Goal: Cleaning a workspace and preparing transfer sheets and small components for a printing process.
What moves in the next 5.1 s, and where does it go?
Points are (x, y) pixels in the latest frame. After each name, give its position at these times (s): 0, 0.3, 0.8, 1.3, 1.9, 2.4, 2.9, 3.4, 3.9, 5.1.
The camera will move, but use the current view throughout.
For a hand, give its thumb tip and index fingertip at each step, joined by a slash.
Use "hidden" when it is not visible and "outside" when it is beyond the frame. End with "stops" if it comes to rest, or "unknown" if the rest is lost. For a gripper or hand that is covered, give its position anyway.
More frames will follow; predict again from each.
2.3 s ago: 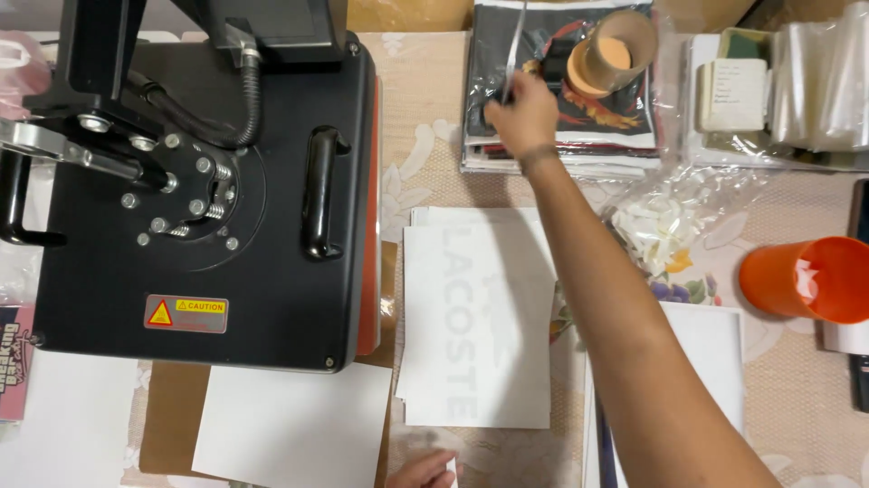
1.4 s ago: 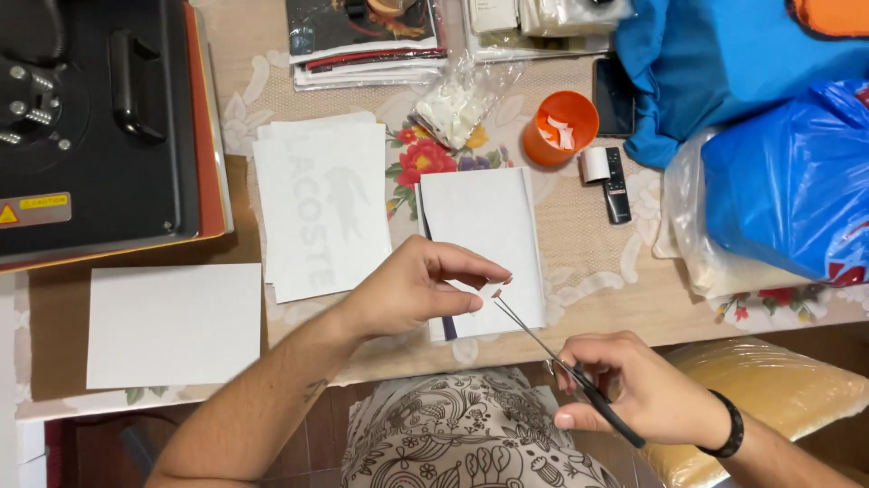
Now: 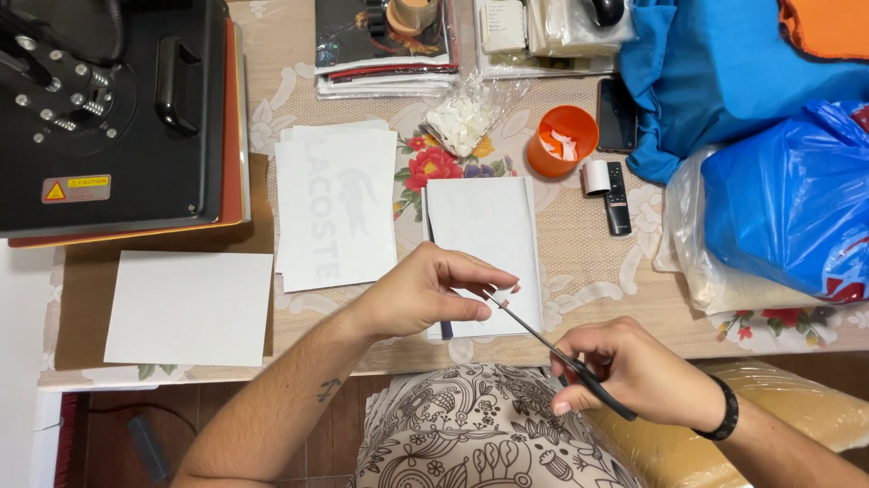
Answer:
black-handled scissors: (559, 355) (601, 304) (600, 265) (608, 257) stops
small piece of white tape: (500, 296) (519, 248) (574, 251) (562, 256) (534, 293) (535, 301) (537, 303) (533, 308) (529, 289) (601, 243)
left hand: (492, 316)/(515, 281) (514, 266)/(523, 235) (577, 260)/(580, 245) (555, 251)/(551, 246) (527, 296)/(536, 302) (535, 308)/(542, 306) (535, 313)/(542, 310) (532, 317)/(538, 313) (527, 295)/(530, 294) (527, 186)/(530, 193)
right hand: (550, 412)/(564, 384) (593, 333)/(598, 314) (597, 290)/(610, 271) (581, 263)/(590, 246) (545, 284)/(551, 268) (543, 294)/(551, 284) (543, 297)/(545, 290) (536, 300)/(541, 291) (534, 289)/(532, 281) (605, 248)/(606, 247)

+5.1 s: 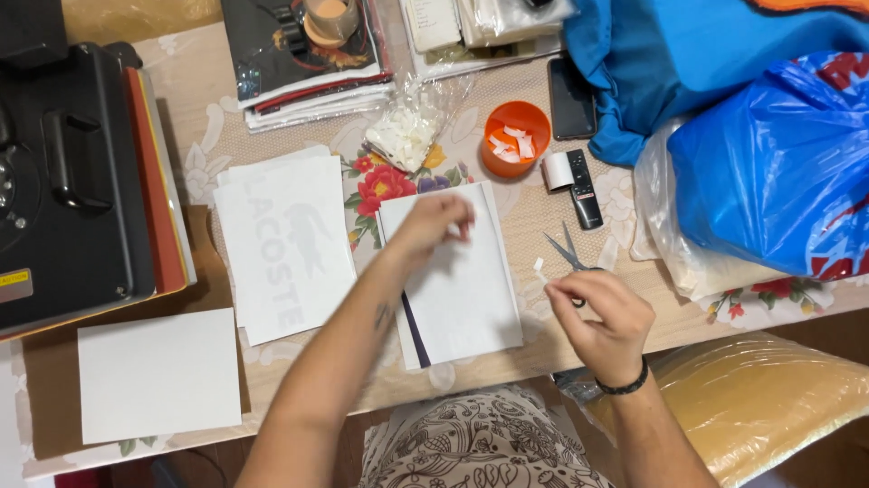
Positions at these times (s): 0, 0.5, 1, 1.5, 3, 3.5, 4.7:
white transfer sheet with dark sheet: (455, 282) (455, 282) (441, 278) (445, 278) (430, 294) (425, 296) (397, 361)
small piece of white tape: (543, 279) (513, 255) (503, 222) (497, 192) (523, 211) (531, 219) (588, 208)
left hand: (470, 209)/(475, 215) (404, 232)/(393, 220) (411, 279)/(386, 269) (411, 286)/(385, 266) (402, 274)/(378, 266) (402, 275)/(375, 269) (359, 267)/(357, 272)
right hand: (549, 283)/(549, 284) (498, 278)/(520, 253) (504, 234)/(517, 212) (480, 219)/(502, 189) (509, 231)/(533, 211) (498, 246)/(540, 223) (551, 247)/(598, 216)

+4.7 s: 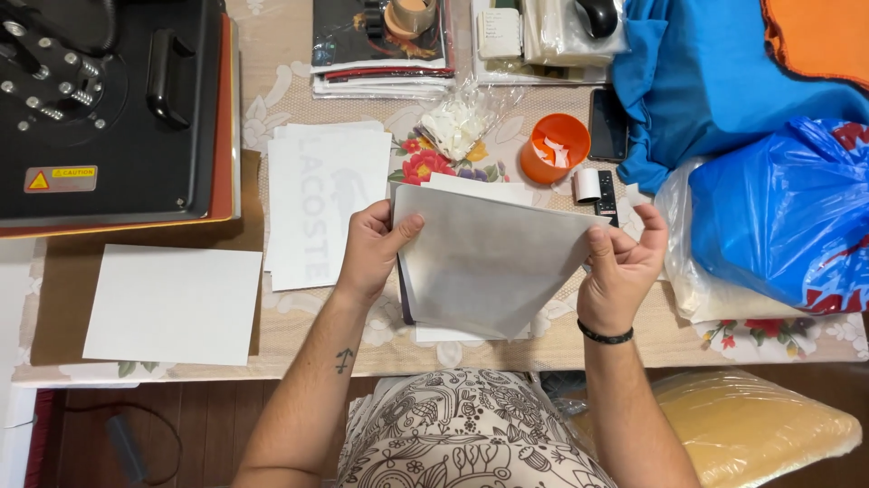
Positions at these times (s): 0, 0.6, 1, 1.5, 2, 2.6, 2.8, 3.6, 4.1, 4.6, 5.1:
white transfer sheet with dark sheet: (485, 262) (491, 271) (494, 272) (492, 274) (472, 268) (471, 268) (470, 266) (470, 262) stops
small piece of white tape: (634, 198) (639, 204) (637, 206) (629, 216) (518, 208) (498, 205) (497, 203) (493, 204) (501, 211) stops
left hand: (425, 211)/(419, 217) (432, 221)/(428, 228) (432, 232)/(429, 230) (449, 224)/(447, 218) (455, 212)/(451, 204) (456, 211)/(455, 203) (457, 210)/(455, 200) (454, 210)/(452, 202) (454, 215)/(453, 207) (430, 206)/(434, 200) (430, 207)/(432, 201)
right hand: (595, 228)/(640, 209) (613, 230)/(641, 221) (616, 229)/(641, 220) (609, 230)/(638, 221) (513, 221)/(513, 218) (496, 208)/(501, 208) (497, 212)/(501, 208) (496, 203)/(500, 199) (499, 212)/(509, 195) (499, 216)/(510, 213) (498, 217)/(494, 212)

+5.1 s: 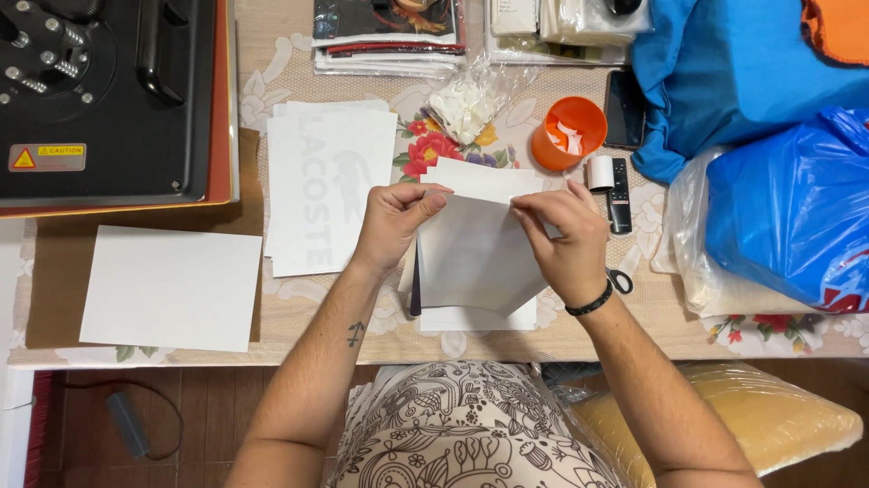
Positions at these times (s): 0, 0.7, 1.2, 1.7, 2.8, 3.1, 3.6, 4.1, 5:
white transfer sheet with dark sheet: (477, 255) (486, 250) (479, 229) (462, 237) (475, 231) stops
small piece of white tape: hidden hidden (568, 255) (562, 257) (500, 262) (499, 274) (498, 280) (498, 286) (489, 291)
left hand: (443, 196)/(444, 189) (460, 227)/(453, 207) (441, 256)/(436, 246) (431, 248)/(400, 234) (498, 262)/(499, 259) (497, 275)/(502, 274) (498, 287)/(503, 283) (497, 293)/(501, 288) (491, 291)/(497, 292)
right hand: (516, 209)/(512, 204) (511, 194)/(511, 199) (576, 152)/(588, 127) (559, 265)/(574, 258) (508, 263)/(506, 255) (507, 272)/(508, 257) (505, 279)/(503, 272) (505, 283)/(498, 278) (502, 295)/(494, 293)

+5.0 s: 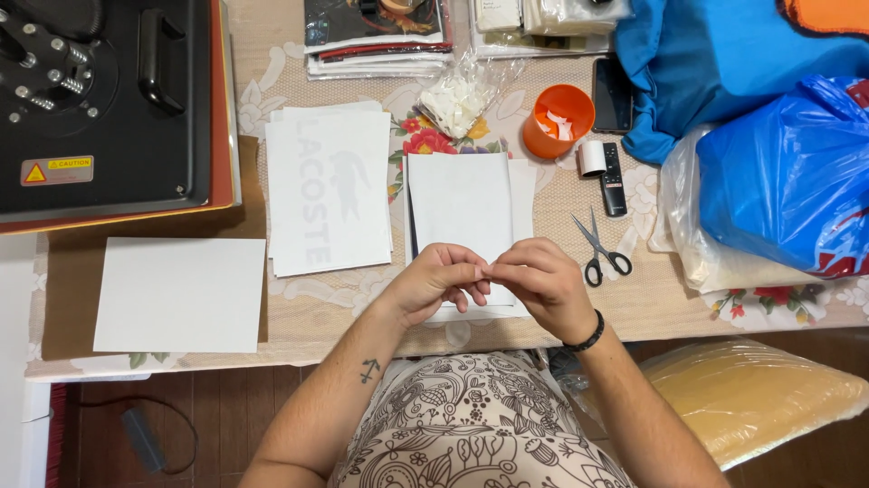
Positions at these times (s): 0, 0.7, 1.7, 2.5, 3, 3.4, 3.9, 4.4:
white transfer sheet with dark sheet: (460, 217) (460, 217) (465, 226) (498, 230) (540, 195) (561, 254) (543, 240) (523, 228)
small piece of white tape: (483, 272) (586, 290) (526, 247) (593, 291) (634, 200) (642, 178) (717, 196) (693, 161)
left hand: (485, 273)/(491, 274) (500, 167)/(503, 166) (430, 272)/(396, 271) (458, 286)/(454, 275) (519, 314)/(508, 305) (573, 210)/(570, 198) (498, 171)/(475, 191) (432, 137)/(432, 136)
right hand: (495, 274)/(487, 271) (589, 290)/(587, 287) (499, 274)/(529, 249) (549, 278)/(593, 293) (593, 244)/(637, 210) (606, 256)/(647, 187) (657, 248)/(730, 206) (635, 209)/(697, 173)

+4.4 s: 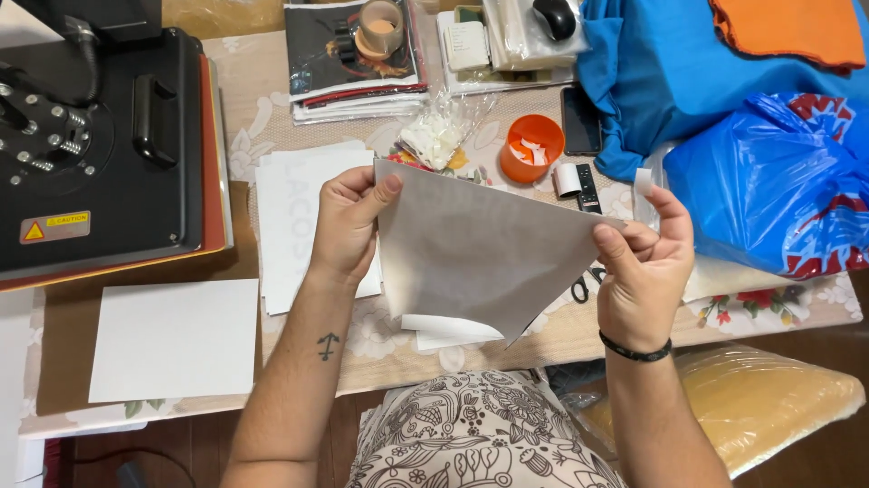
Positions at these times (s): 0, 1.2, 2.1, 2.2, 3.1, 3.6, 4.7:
white transfer sheet with dark sheet: (482, 253) (506, 270) (495, 266) (494, 261) (486, 254) (491, 256) (498, 264)
small piece of white tape: (644, 180) (642, 199) (640, 186) (636, 184) (686, 187) (689, 191) (641, 205)
left hand: (404, 174)/(405, 173) (518, 218)/(487, 228) (473, 203)/(470, 203) (472, 200)/(469, 204) (414, 191)/(411, 179) (428, 190)/(416, 177) (485, 225)/(475, 227)
right hand: (599, 227)/(652, 190) (587, 235)/(650, 202) (593, 221)/(651, 190) (590, 220)/(644, 189) (641, 226)/(690, 192) (644, 221)/(695, 197) (587, 225)/(647, 210)

